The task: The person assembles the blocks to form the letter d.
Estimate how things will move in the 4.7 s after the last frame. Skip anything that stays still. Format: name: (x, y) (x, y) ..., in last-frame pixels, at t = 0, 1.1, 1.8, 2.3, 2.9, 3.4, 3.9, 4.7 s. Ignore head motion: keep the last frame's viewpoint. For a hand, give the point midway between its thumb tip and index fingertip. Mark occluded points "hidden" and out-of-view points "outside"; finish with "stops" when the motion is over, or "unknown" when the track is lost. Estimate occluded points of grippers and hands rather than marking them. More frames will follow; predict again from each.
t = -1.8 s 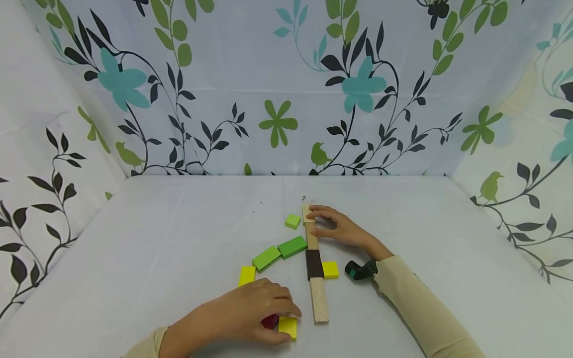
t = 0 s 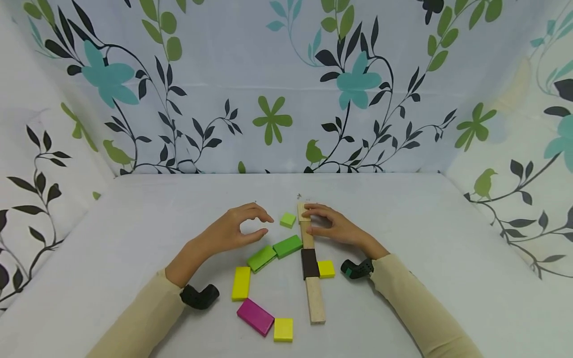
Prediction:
light green square block: (287, 220) (287, 220) (288, 221) (287, 220) (283, 219) (275, 217) (273, 221) (273, 230)
left hand: (264, 229) (273, 218) (281, 220) (279, 218) (275, 217) (267, 215) (265, 219) (265, 230)

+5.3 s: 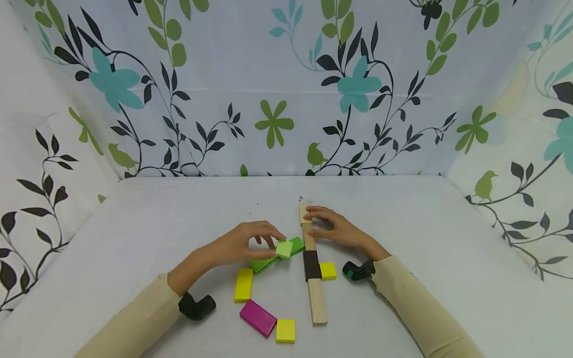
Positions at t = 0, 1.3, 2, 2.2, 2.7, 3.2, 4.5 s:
light green square block: (284, 250) (302, 302) (310, 328) (310, 336) stops
left hand: (276, 248) (295, 301) (303, 324) (304, 332) (304, 336) (305, 332) (324, 297)

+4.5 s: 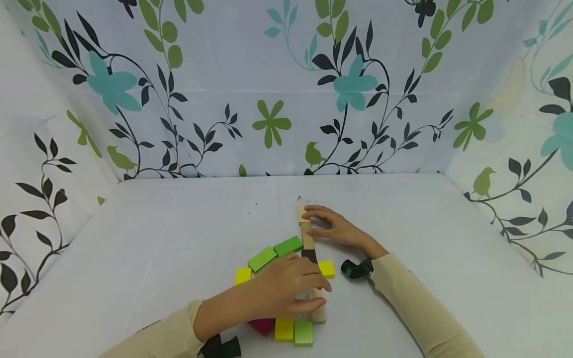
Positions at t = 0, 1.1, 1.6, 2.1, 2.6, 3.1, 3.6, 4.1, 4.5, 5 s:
yellow square block: (327, 268) (327, 268) (327, 269) (328, 269) (329, 270) (330, 274) (327, 281) (327, 291) (330, 306) (333, 330)
left hand: (321, 295) (319, 273) (320, 272) (321, 270) (322, 271) (322, 276) (319, 283) (319, 294) (321, 308) (325, 330)

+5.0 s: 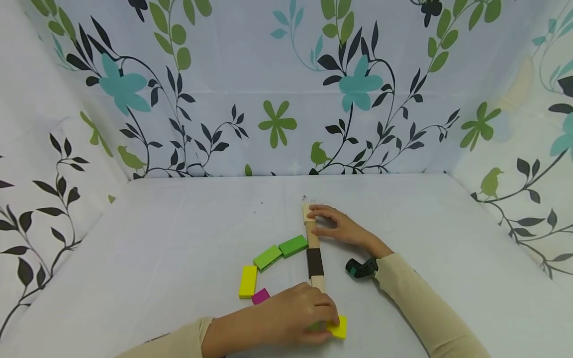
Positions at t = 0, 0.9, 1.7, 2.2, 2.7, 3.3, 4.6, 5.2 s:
yellow square block: (338, 327) (329, 337) (328, 339) (325, 341) (323, 334) stops
magenta rectangular block: (261, 297) (261, 297) (261, 297) (261, 297) (261, 297) (261, 297) (261, 318) (265, 322)
left hand: (329, 327) (324, 339) (325, 340) (325, 345) (317, 330) (285, 317) (262, 320) (281, 320)

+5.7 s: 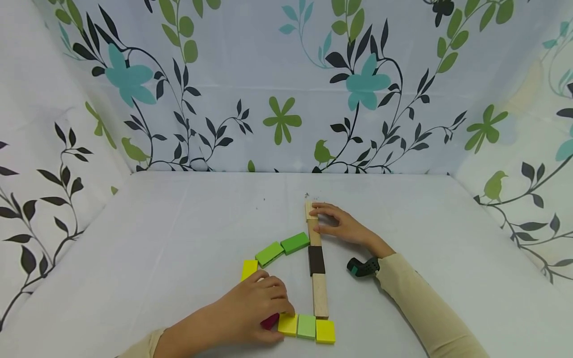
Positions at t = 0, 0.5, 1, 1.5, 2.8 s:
left hand: (284, 324) (296, 323) (303, 326) (318, 334) (281, 275)

